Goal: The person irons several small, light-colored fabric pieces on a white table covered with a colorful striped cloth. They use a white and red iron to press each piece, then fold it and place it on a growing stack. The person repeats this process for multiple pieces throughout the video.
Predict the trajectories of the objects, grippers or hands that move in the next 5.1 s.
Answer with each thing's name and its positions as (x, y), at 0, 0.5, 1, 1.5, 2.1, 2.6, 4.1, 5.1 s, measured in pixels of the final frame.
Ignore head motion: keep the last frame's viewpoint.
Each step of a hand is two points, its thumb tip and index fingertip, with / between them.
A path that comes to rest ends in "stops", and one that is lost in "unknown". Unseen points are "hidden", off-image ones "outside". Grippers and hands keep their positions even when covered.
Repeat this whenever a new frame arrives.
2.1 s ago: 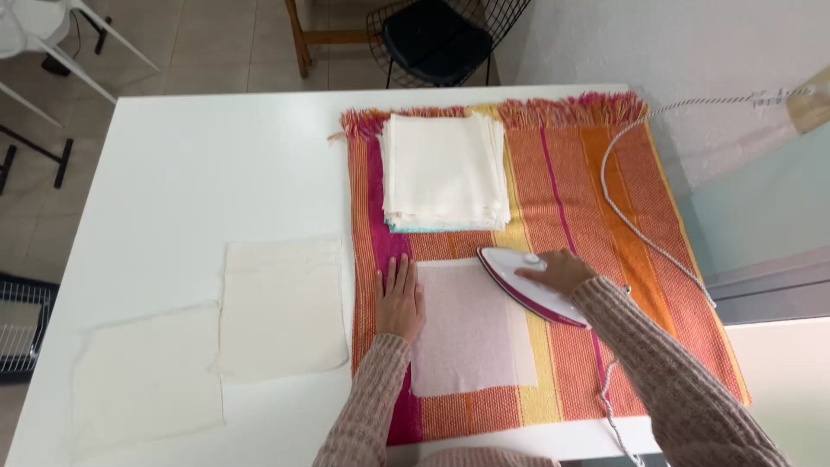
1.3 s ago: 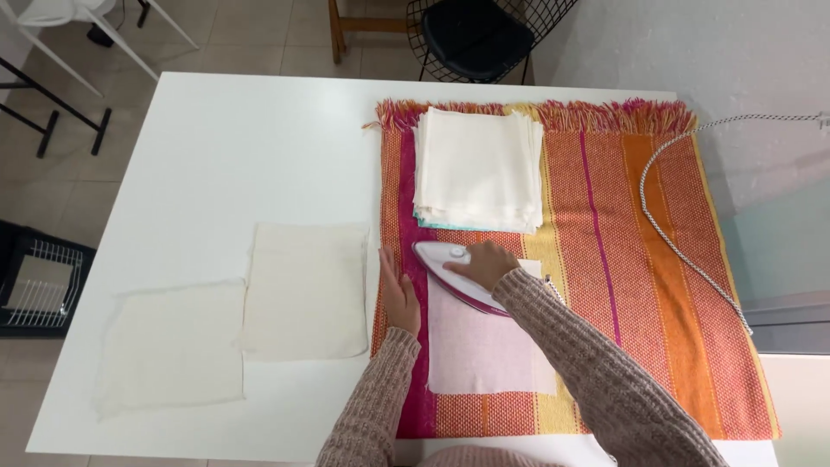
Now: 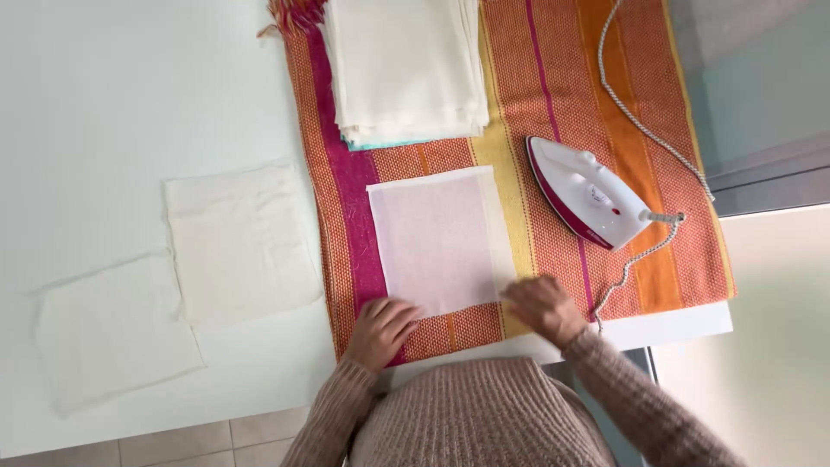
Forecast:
white and red iron: (587, 192) (587, 192) (587, 192) (587, 192) (587, 192) (587, 192) (589, 294) (570, 303)
light fabric square with folded edges: (441, 241) (448, 245) (444, 243) (446, 245) (449, 245) (463, 232) stops
left hand: (420, 323)/(424, 307) (402, 318)/(403, 313) (400, 311)/(392, 312) (401, 313)/(392, 315) (489, 338)/(502, 323) (535, 332)/(536, 302) (507, 314)/(506, 285) (421, 310)/(414, 312)
right hand: (501, 304)/(499, 292) (516, 301)/(515, 296) (518, 299)/(520, 296) (518, 296)/(520, 293) (513, 296)/(523, 289) (598, 328)/(605, 322) (593, 306)/(604, 288) (568, 312)/(582, 296)

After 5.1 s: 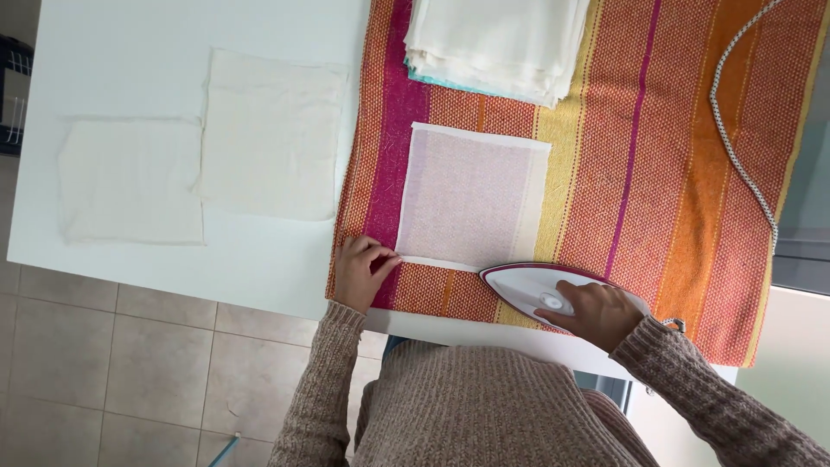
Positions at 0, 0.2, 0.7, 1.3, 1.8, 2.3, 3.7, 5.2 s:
white and red iron: (554, 300) (545, 295) (505, 279) (455, 271) (442, 261) (427, 252) (493, 274) (512, 284)
left hand: (398, 258)/(391, 258) (397, 256)/(390, 256) (393, 250)/(386, 250) (345, 230)/(350, 210) (323, 242)/(319, 208) (315, 252)/(307, 222) (393, 282)/(389, 251) (396, 282)/(396, 255)
right hand: (544, 310)/(566, 299) (533, 309)/(552, 295) (490, 292)/(511, 277) (438, 286)/(458, 267) (426, 276)/(449, 259) (418, 268)/(444, 250) (491, 286)/(518, 271) (527, 299)/(553, 278)

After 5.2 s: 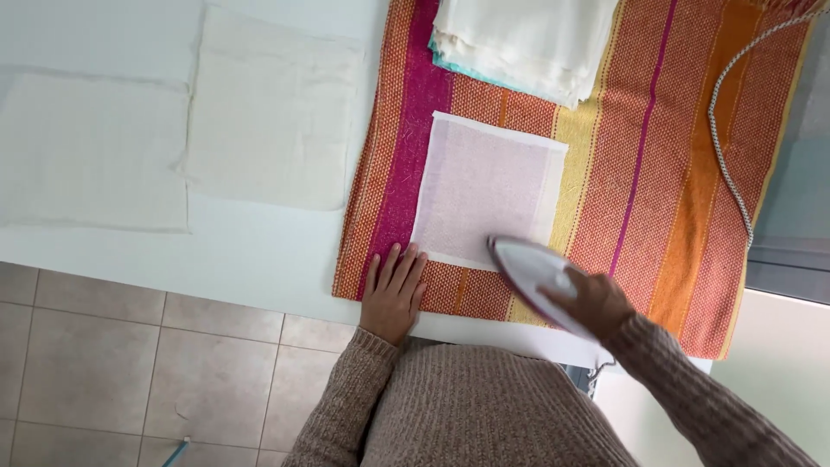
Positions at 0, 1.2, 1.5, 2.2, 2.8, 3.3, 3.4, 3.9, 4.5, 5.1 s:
white and red iron: (543, 284) (523, 273) (569, 289) (626, 261) stops
light fabric square with folded edges: (489, 193) (489, 193) (489, 193) (468, 191) (493, 138) outside outside outside outside outside
light fabric square: (274, 110) (274, 110) (274, 110) (274, 110) (274, 110) (274, 110) (274, 110) (274, 110) (274, 110) (246, 109)
left hand: (426, 281)/(428, 253) (418, 239)/(398, 202) (431, 234)/(408, 213) (413, 237)/(396, 236) (419, 159)/(415, 152) outside outside outside (313, 79)/(303, 73) (308, 30)/(299, 22)
right hand: (542, 299)/(565, 279) (510, 283)/(537, 268) (561, 295)/(587, 282) (434, 106)/(439, 85) (568, 67)/(568, 51) outside outside outside (470, 145)/(488, 111) (433, 194)/(447, 169)

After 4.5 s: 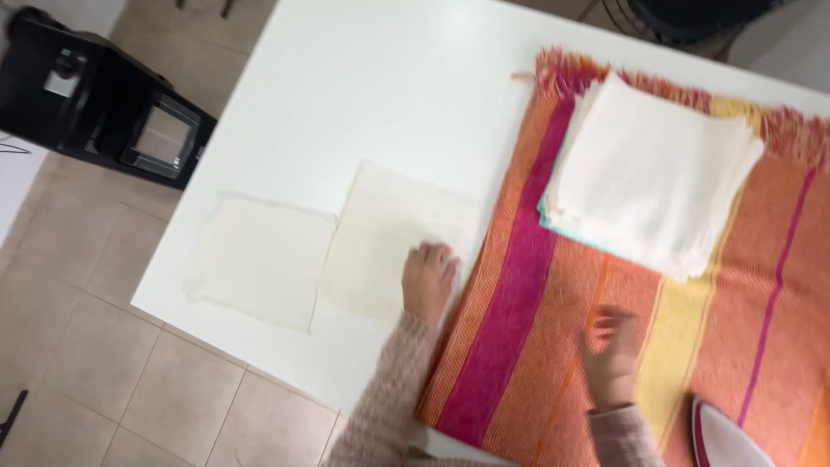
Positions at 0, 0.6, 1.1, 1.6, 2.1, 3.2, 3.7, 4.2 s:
light fabric square: (393, 249) (390, 255) (398, 254) (418, 270) (574, 350) (590, 406) (574, 384) (577, 388)
left hand: (455, 257)/(449, 253) (453, 211)/(449, 206) (447, 223)/(439, 222) (446, 287)/(447, 249) (536, 305)/(536, 296) (535, 450)/(536, 441) (539, 314)/(531, 298) (549, 305)/(544, 297)
right hand: (578, 329)/(600, 307) (536, 364)/(553, 345) (499, 325)/(507, 312) (455, 278)/(464, 270) (669, 338)/(681, 332) outside (647, 341)/(665, 316) (653, 344)/(661, 339)

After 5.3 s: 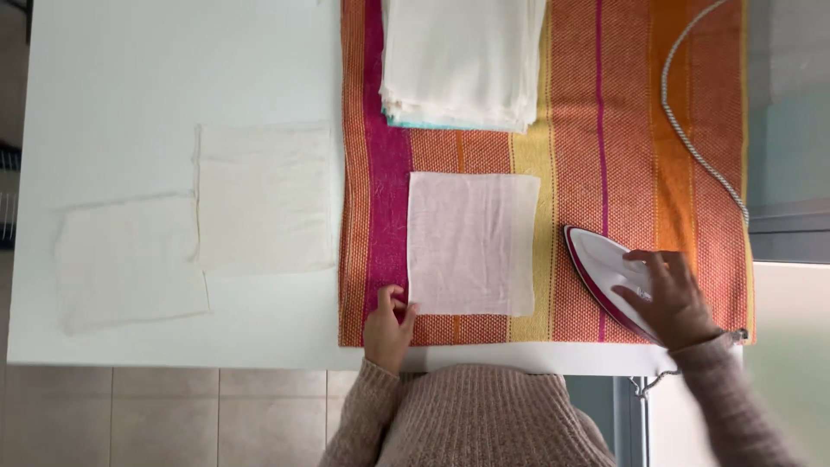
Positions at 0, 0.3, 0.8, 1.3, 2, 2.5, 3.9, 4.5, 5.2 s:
white and red iron: (625, 284) (637, 288) (476, 201) (442, 296) (442, 294) (441, 304) (501, 260) (493, 211) (513, 261)
left hand: (416, 303)/(397, 289) (416, 301)/(398, 287) (403, 311)/(395, 295) (332, 293)/(337, 286) (325, 301)/(338, 296) (324, 302)/(335, 298) (419, 209)/(425, 174) (428, 205)/(418, 172) (432, 211)/(425, 177)
right hand: (620, 285)/(633, 254) (649, 295)/(659, 309) (452, 208)/(487, 193) (435, 315)/(460, 288) (424, 312)/(456, 292) (434, 321)/(460, 302) (488, 266)/(522, 268) (486, 196)/(519, 219) (499, 252)/(532, 268)

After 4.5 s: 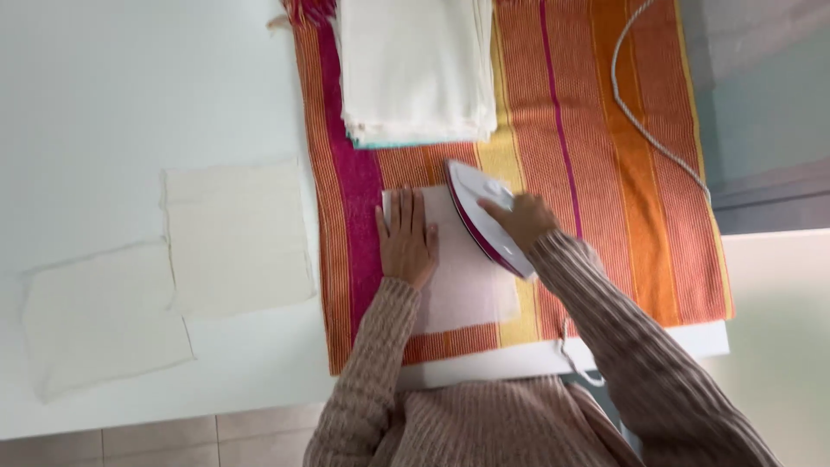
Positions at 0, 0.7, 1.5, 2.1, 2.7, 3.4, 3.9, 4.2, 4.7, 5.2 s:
white and red iron: (493, 218) (519, 267) (478, 272) (447, 271) (515, 258) (577, 198) (634, 185) stops
light fabric square: (450, 257) (450, 257) (450, 257) (450, 257) (450, 257) (450, 257) (482, 228) (473, 233) stops
left hand: (433, 222)/(419, 190) (437, 228)/(426, 194) (395, 264)/(392, 233) (391, 266)/(387, 235) (380, 271)/(375, 239) (420, 190)/(405, 162) (414, 184)/(412, 176) (402, 189)/(402, 182) (404, 189)/(406, 183) (395, 191)/(404, 185)
right hand: (485, 204)/(519, 223) (505, 258)/(538, 270) (473, 260)/(494, 296) (435, 259)/(465, 281) (514, 246)/(530, 279) (557, 181)/(590, 200) (435, 173)/(431, 151) (467, 181)/(468, 167) (520, 176)/(521, 168) (524, 176)/(521, 176)

